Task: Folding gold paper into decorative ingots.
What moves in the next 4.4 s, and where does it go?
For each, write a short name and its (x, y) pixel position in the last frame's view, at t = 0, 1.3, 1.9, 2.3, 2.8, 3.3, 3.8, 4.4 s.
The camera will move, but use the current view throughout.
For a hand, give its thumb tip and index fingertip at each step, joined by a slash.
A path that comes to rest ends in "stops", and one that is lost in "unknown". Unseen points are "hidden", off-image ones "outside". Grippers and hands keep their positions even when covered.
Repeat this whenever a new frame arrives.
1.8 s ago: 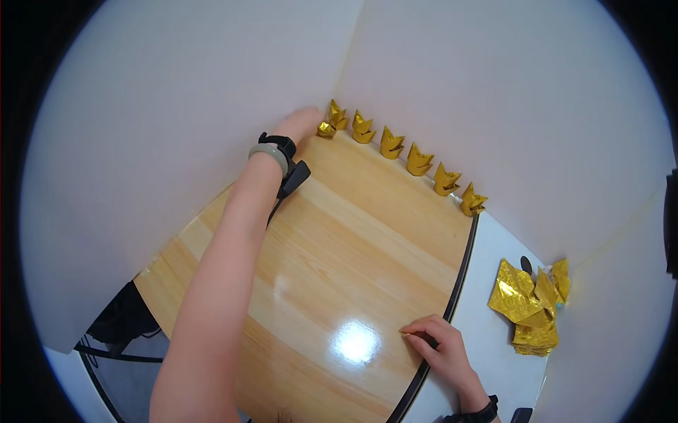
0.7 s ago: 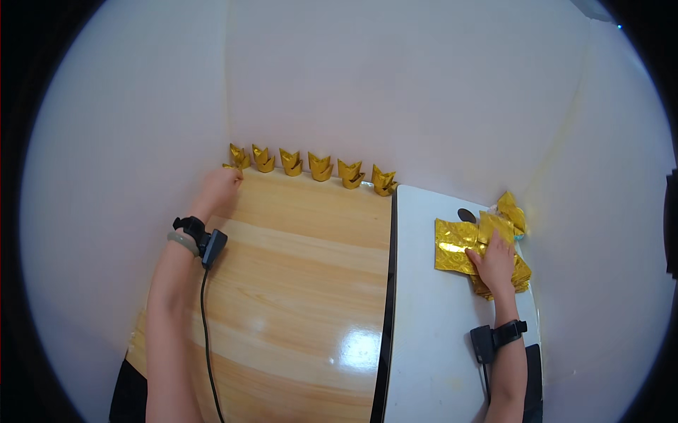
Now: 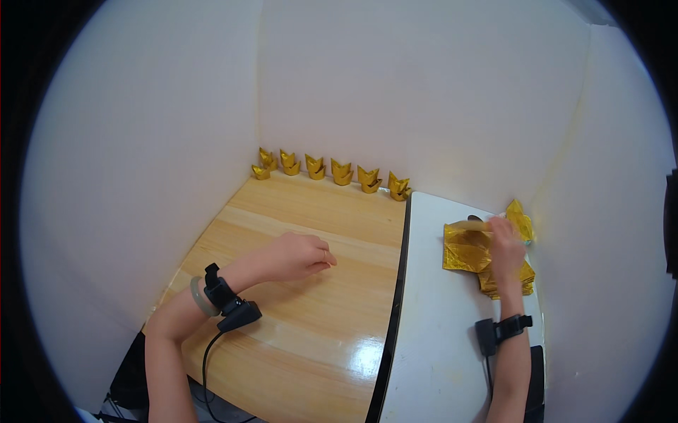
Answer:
gold foil sheet / paper ingot: (468, 229) (481, 248) (461, 266) (352, 299) (352, 291) (363, 280) (351, 295) (358, 283)
stack of gold foil sheets: (466, 252) (479, 262) (487, 259) stops
left hand: (325, 267)/(329, 264) (327, 286)/(337, 272) (330, 286)/(345, 266) (327, 281)/(345, 262) unknown
right hand: (496, 233)/(491, 220) (504, 277)/(503, 263) (488, 281)/(483, 268) (367, 339)/(357, 311) (377, 323)/(375, 282) (408, 272)/(407, 258) (381, 308)/(390, 252) (390, 313)/(381, 291)

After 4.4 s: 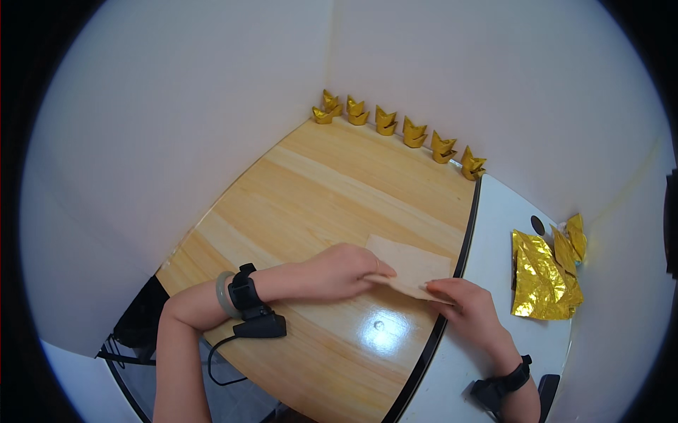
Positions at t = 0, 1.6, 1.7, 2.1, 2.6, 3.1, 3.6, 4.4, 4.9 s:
gold foil sheet / paper ingot: (409, 271) (405, 273) (405, 273) (388, 275) (389, 276) (392, 283) (413, 275) (410, 280) (418, 298)
left hand: (371, 287)/(390, 271) (370, 283)/(390, 278) (368, 282)/(388, 278) (381, 314)/(393, 307) (378, 324)/(400, 309) (364, 288)/(388, 250) (364, 299)/(385, 281) (375, 317)/(391, 301) (389, 256)/(392, 263)
right hand: (433, 311)/(431, 285) (437, 301)/(436, 272) (437, 302)/(434, 276) (410, 329)/(411, 312) (410, 327)/(420, 293) (412, 323)/(426, 293) (419, 314)/(420, 290) (404, 326)/(408, 296) (436, 288)/(435, 277)

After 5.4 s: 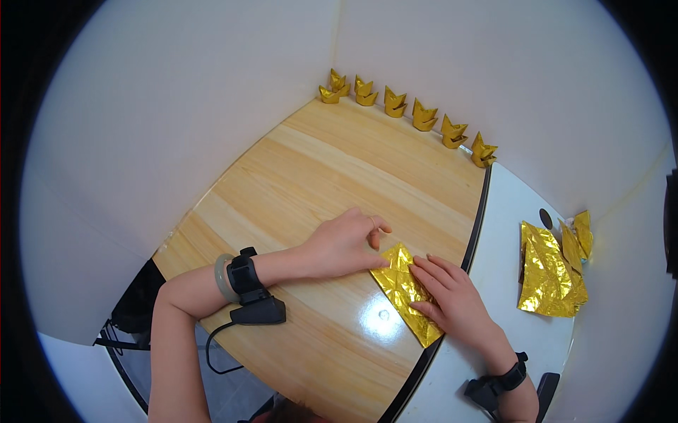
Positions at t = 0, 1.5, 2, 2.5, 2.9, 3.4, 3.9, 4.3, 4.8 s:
gold foil sheet / paper ingot: (407, 292) (406, 285) (403, 280) (404, 280) (405, 272) (402, 269) (403, 280) (406, 284) (402, 290)
left hand: (379, 259)/(382, 235) (371, 283)/(385, 279) (374, 286)/(384, 278) (378, 280)/(391, 259) (376, 279)/(384, 271) (374, 282)/(399, 250) (373, 301)/(394, 264) (378, 301)/(393, 271) (377, 310)/(388, 284)
right hand: (415, 303)/(415, 272) (444, 312)/(441, 285) (429, 284)/(437, 262) (434, 286)/(440, 278) (445, 286)/(438, 277) (420, 330)/(442, 264) (447, 291)/(463, 245) (435, 290)/(436, 265) (425, 300)/(429, 282)

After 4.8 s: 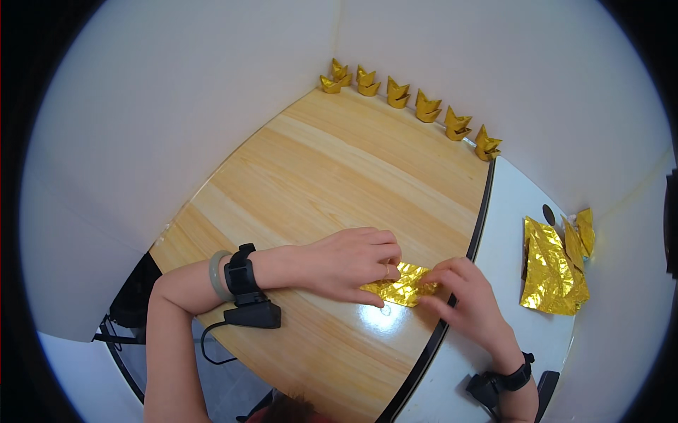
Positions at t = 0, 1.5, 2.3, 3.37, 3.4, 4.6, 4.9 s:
gold foil sheet / paper ingot: (405, 284) (405, 266) (420, 274) (406, 267) stops
left hand: (378, 304)/(390, 278) (393, 251)/(393, 241) (391, 270)/(419, 265) (395, 262)/(410, 256) (395, 262)/(410, 255) (400, 266)/(407, 254) (401, 267)/(408, 254)
right hand: (428, 295)/(432, 276) (430, 277)/(421, 254) (449, 293)/(450, 264) (419, 317)/(425, 270) (418, 310)/(426, 267) (422, 279)/(434, 254) (417, 283)/(429, 259)

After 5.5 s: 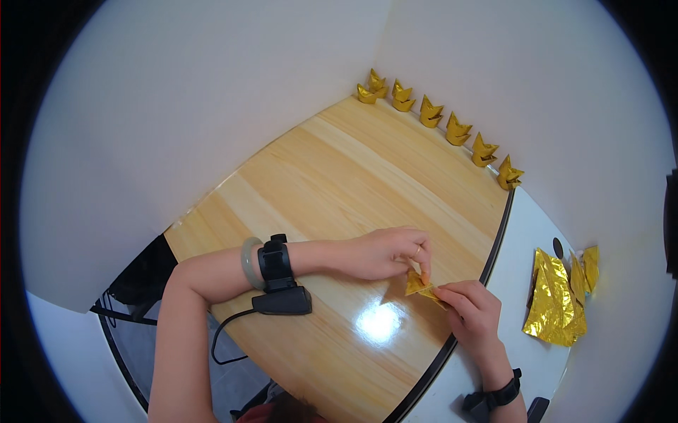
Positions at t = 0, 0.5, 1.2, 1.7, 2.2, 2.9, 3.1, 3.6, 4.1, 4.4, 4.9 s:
gold foil sheet / paper ingot: (421, 286) (425, 300) (417, 299) (413, 299) (424, 294) (432, 267) (430, 263) (438, 263) (439, 273) (445, 276) (438, 300)
left hand: (407, 274)/(420, 281) (400, 300)/(407, 294) (401, 300)/(414, 285) (401, 301)/(415, 284) (412, 298)/(422, 284) (425, 268)/(425, 256) (423, 256)/(423, 248) (428, 253)/(432, 249) (429, 253)/(437, 246) (426, 258)/(432, 250) (423, 290)/(427, 278)
right hand: (449, 304)/(442, 294) (458, 304)/(454, 293) (438, 307)/(440, 297) (429, 314)/(434, 297) (431, 302)/(442, 286) (446, 274)/(435, 284) (445, 267)/(435, 280) (465, 257)/(444, 252) (459, 262)/(441, 261) (464, 262)/(444, 265) (437, 276)/(427, 282)

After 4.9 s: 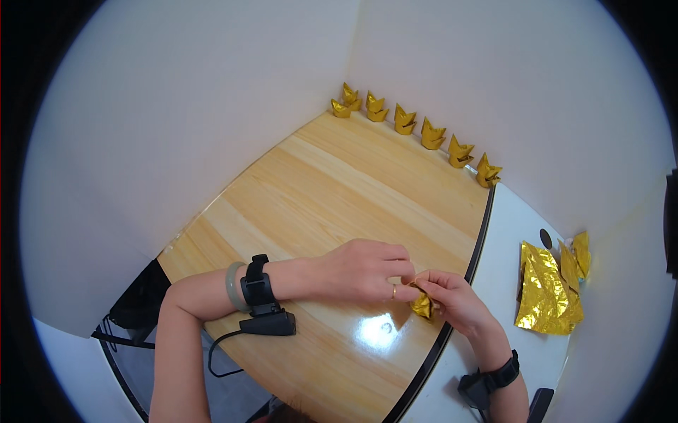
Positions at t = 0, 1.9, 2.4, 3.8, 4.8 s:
gold foil sheet / paper ingot: (422, 302) (396, 219) (343, 98) (350, 100) (355, 101)
left hand: (404, 294)/(407, 282) (377, 232)/(377, 226) (329, 86)/(330, 87) (331, 87)/(334, 90) (345, 96)/(352, 93)
right hand: (420, 279)/(411, 286) (435, 287)/(439, 267) (417, 298)/(417, 289) stops

